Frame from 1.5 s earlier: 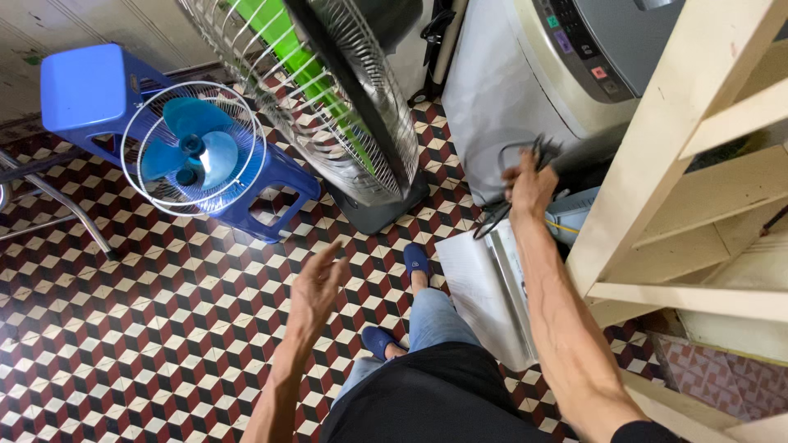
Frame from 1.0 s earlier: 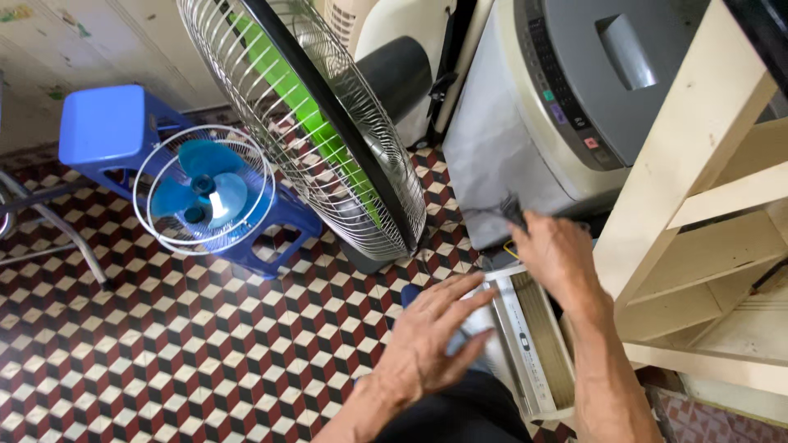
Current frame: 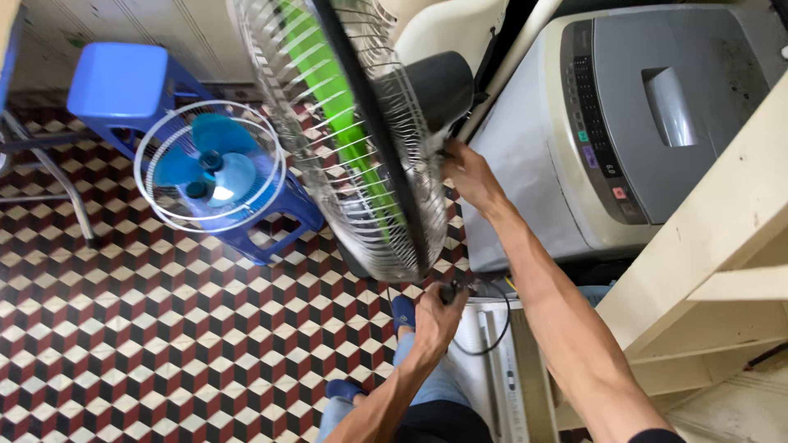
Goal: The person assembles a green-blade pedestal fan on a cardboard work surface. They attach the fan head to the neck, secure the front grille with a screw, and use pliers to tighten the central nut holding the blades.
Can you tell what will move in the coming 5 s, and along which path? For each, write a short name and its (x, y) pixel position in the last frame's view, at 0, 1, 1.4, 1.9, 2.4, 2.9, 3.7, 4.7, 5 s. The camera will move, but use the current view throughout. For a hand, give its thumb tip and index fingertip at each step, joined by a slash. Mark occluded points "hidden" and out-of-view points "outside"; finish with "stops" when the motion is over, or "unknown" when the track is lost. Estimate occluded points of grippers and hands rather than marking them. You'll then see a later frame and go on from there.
green-blade pedestal fan: (369, 141) (291, 195) (232, 210) (232, 257) (224, 275) (176, 293) outside outside outside
black power cord: (474, 317) (376, 182) (353, 203) (326, 227) (302, 250) (256, 285) outside outside outside
left hand: (463, 292)/(453, 296) (392, 181)/(365, 182) (316, 187)/(305, 193) (330, 270)/(322, 259) (273, 258)/(251, 245) (207, 271)/(198, 279) outside outside outside
right hand: (443, 168)/(438, 146) (394, 172)/(380, 164) (320, 165)/(315, 158) (409, 212)/(403, 222) (408, 208)/(388, 216) (413, 193)/(392, 197) (245, 43)/(211, 12) outside outside

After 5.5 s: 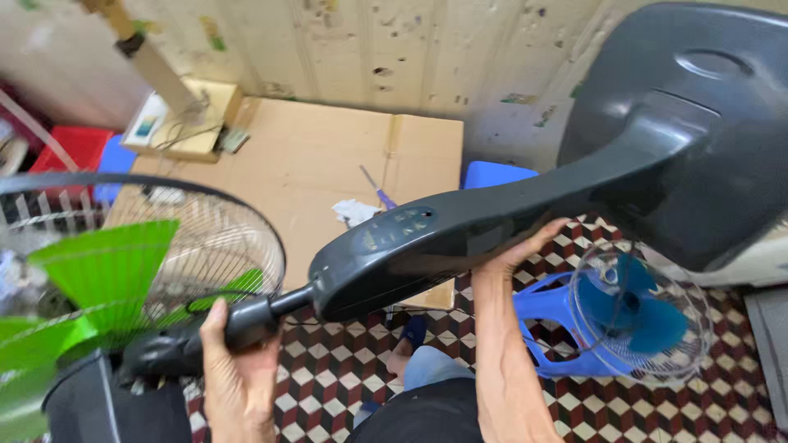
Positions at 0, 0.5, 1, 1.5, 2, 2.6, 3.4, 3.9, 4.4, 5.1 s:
green-blade pedestal fan: (234, 314) (287, 203) (284, 183) (285, 195) (277, 205) (243, 214) (241, 206) (260, 201) (227, 177) (225, 178)
black power cord: (215, 299) (315, 243) (313, 247) (321, 254) (305, 264) (313, 248) (305, 257) stops
left hand: (220, 311)/(223, 306) (238, 208)/(240, 197) (245, 196)/(255, 196) (252, 205)/(259, 198) (246, 215)/(251, 208) (263, 207)/(265, 205) (246, 215)/(261, 216) (218, 271)/(240, 274) (98, 250)/(133, 254) (103, 228)/(139, 244)
right hand: (564, 223)/(540, 186) (522, 181)/(489, 153) (468, 168)/(448, 152) (458, 184)/(445, 171) (450, 186)/(421, 178) (447, 198)/(426, 197) (287, 173)/(290, 171) (272, 118)/(285, 135) (274, 120)/(290, 128) (287, 107)/(293, 127)

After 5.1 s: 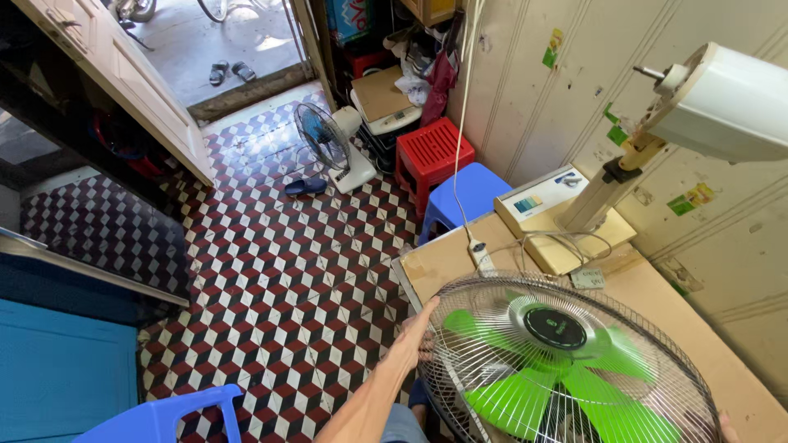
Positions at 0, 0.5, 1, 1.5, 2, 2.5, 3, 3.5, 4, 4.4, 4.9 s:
green-blade pedestal fan: (566, 363) (562, 390) (555, 370) (545, 358) (575, 374) (562, 382) (563, 395) (548, 365) (563, 398) (566, 389) (580, 383)
left hand: (435, 300)/(433, 319) (437, 296)/(441, 301) (435, 285)/(437, 295) (551, 388)/(531, 336) (611, 431)/(588, 371) outside/(572, 392) outside (483, 371)/(474, 336) (441, 288)/(443, 297) (457, 283)/(446, 289) (467, 288)/(441, 277)
right hand: (713, 377)/(679, 380) (728, 436)/(692, 410) (727, 424)/(690, 400) outside/(680, 418) outside outside outside outside/(683, 435) outside outside outside

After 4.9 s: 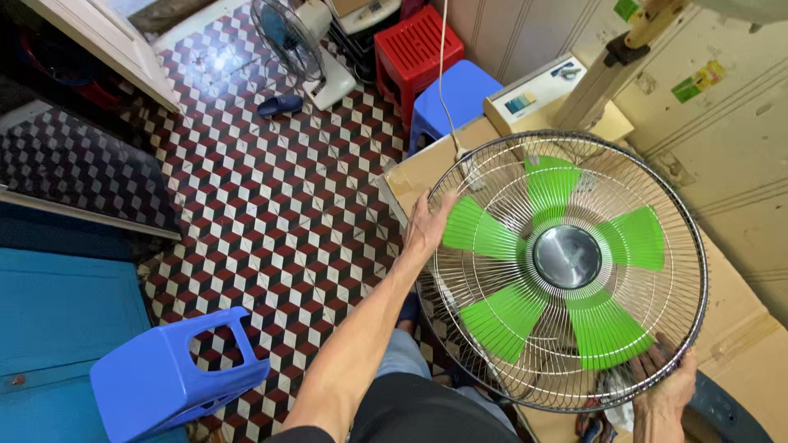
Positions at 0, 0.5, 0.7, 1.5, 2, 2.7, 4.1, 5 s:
green-blade pedestal fan: (573, 277) (562, 268) (559, 266) (546, 271) (549, 277) (554, 271) (550, 261) (626, 276)
left hand: (453, 194)/(427, 187) (577, 361)/(579, 299) (574, 358)/(575, 297) (583, 357)/(590, 300) (541, 352)/(537, 301) (451, 337)/(418, 303) (415, 177)/(431, 197) (585, 260)/(578, 217)
right hand: (691, 347)/(657, 334) (688, 336)/(650, 324) (691, 343)/(661, 330) outside (584, 430)/(594, 419) (654, 376)/(634, 367) (694, 308)/(649, 302) (703, 378)/(675, 367)

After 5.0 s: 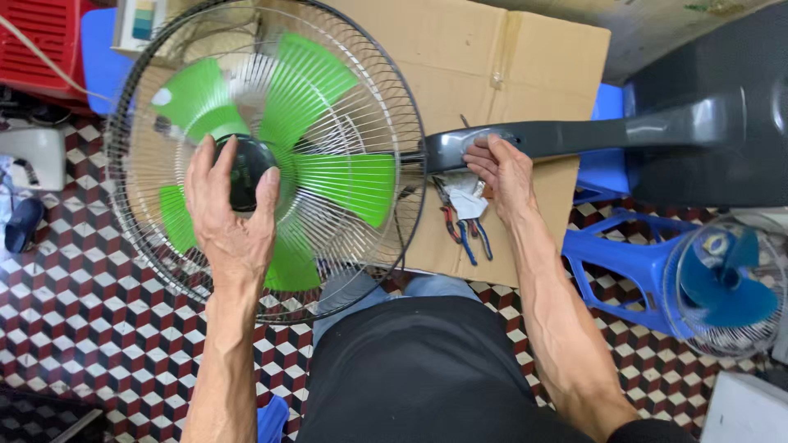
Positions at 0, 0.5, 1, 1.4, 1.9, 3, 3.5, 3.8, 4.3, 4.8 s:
green-blade pedestal fan: (314, 160) (338, 159) (333, 162) (331, 157) (318, 164) (301, 179) (289, 177) (289, 171) (293, 176) (293, 182)
white cloth rag: (465, 197) (467, 189) (455, 189) (531, 111) (444, 68) stops
left hand: (273, 178)/(226, 143) (391, 170)/(355, 120) (389, 169)/(354, 121) (391, 171)/(358, 123) (288, 173)/(249, 138) (281, 215)/(242, 189) (347, 202)/(299, 163) (407, 201)/(360, 143) (408, 202)/(362, 144) (417, 205)/(367, 145)
right hand: (494, 140)/(478, 145) (462, 207)/(467, 189) (458, 194)/(458, 191) (530, 120)/(534, 111) (433, 112)/(426, 124) (416, 101)/(416, 112) (412, 100)/(415, 109) (405, 97)/(408, 109) (405, 90)/(407, 118) (405, 92)/(412, 118)

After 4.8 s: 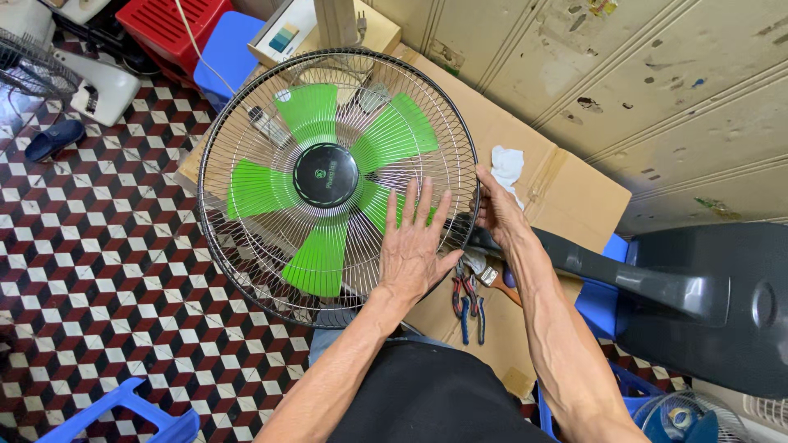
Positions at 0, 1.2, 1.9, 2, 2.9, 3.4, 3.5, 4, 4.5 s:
green-blade pedestal fan: (363, 194) (373, 177) (371, 182) (366, 188) (369, 196) (373, 197) (372, 197) (381, 191) (386, 196)
left hand: (462, 256)/(449, 189) (460, 244)/(452, 187) (447, 302)/(454, 305) (428, 289)/(443, 288) (438, 291)/(440, 287) (444, 293)/(447, 292) (442, 290)/(445, 289) (447, 285)/(452, 284) (501, 267)/(491, 246)
right hand: (480, 169)/(474, 192) (495, 172)/(483, 191) (486, 178)/(476, 195) (482, 178)/(477, 196) (480, 186)/(481, 199) (483, 190)/(479, 205) (485, 191)/(477, 207) (483, 188)/(492, 201) (485, 184)/(486, 200)

